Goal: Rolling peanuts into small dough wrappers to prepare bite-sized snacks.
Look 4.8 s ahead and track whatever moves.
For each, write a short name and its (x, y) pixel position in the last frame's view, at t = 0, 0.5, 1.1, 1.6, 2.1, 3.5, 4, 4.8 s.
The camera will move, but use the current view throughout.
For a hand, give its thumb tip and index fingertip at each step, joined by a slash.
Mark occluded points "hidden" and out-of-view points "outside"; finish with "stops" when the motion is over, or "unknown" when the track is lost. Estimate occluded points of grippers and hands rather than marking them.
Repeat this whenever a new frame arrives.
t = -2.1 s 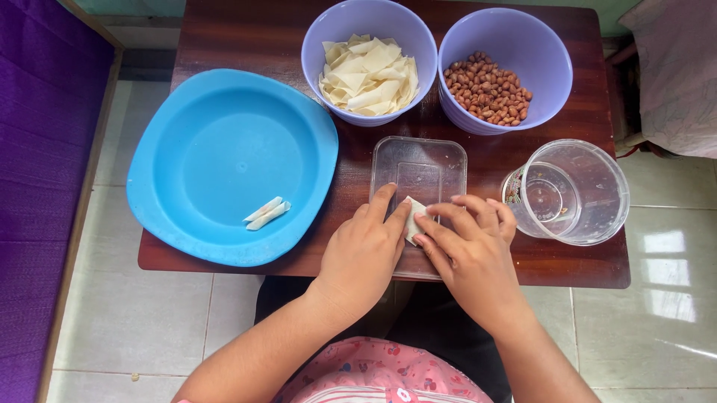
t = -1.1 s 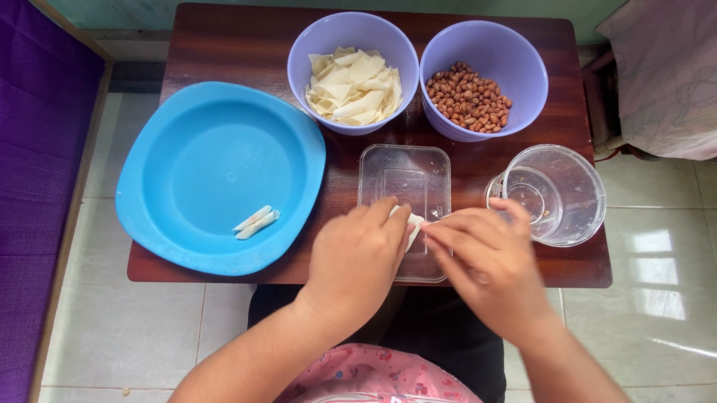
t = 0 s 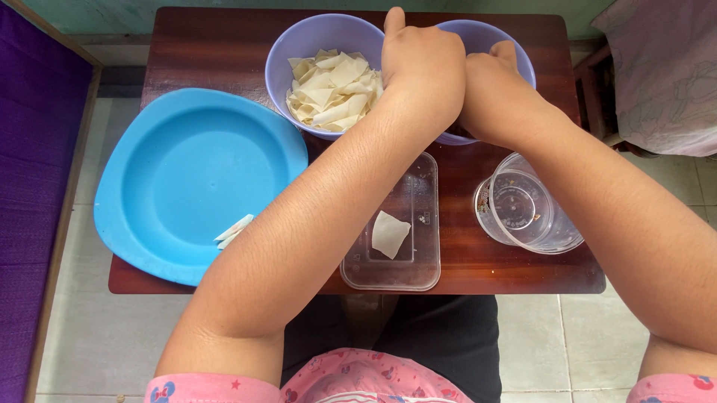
left hand: (426, 84)/(438, 90) (442, 136)/(452, 156) (378, 266)/(384, 245) (379, 263)/(379, 250) (384, 264)/(380, 254) (379, 248)/(379, 246) (380, 255)/(377, 249) (378, 255)/(378, 258)
right hand: (475, 95)/(473, 111) (472, 150)/(482, 147) (396, 247)/(391, 242) (393, 251)/(384, 242) (392, 251)/(389, 247) (390, 256)/(384, 241) (393, 252)/(386, 249) (392, 249)/(381, 247)

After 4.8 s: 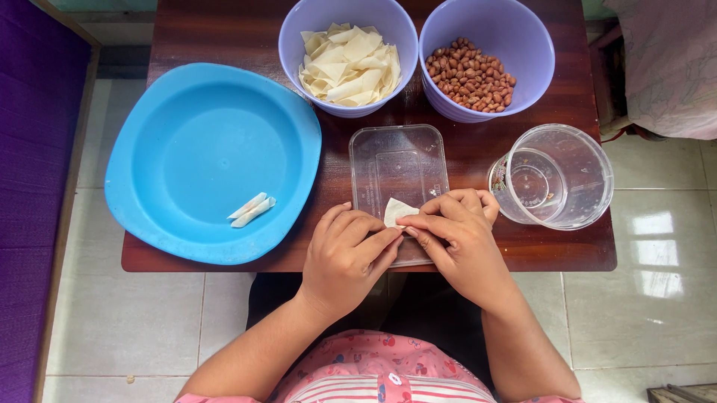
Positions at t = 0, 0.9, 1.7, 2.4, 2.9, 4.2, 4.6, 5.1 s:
left hand: (394, 233)/(394, 236) (396, 231)/(395, 227) (396, 232)/(392, 224) (394, 232)/(390, 226) (394, 229)/(389, 219) stops

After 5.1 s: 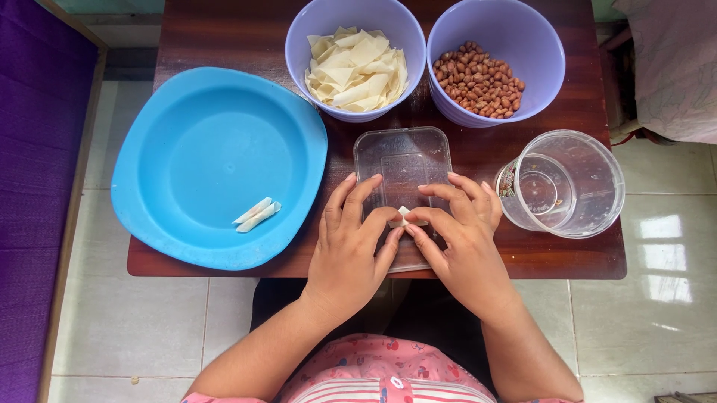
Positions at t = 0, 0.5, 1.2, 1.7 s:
right hand: (408, 229)/(410, 222) (409, 230)/(410, 223) (556, 213)/(548, 204) (522, 219)/(532, 232)

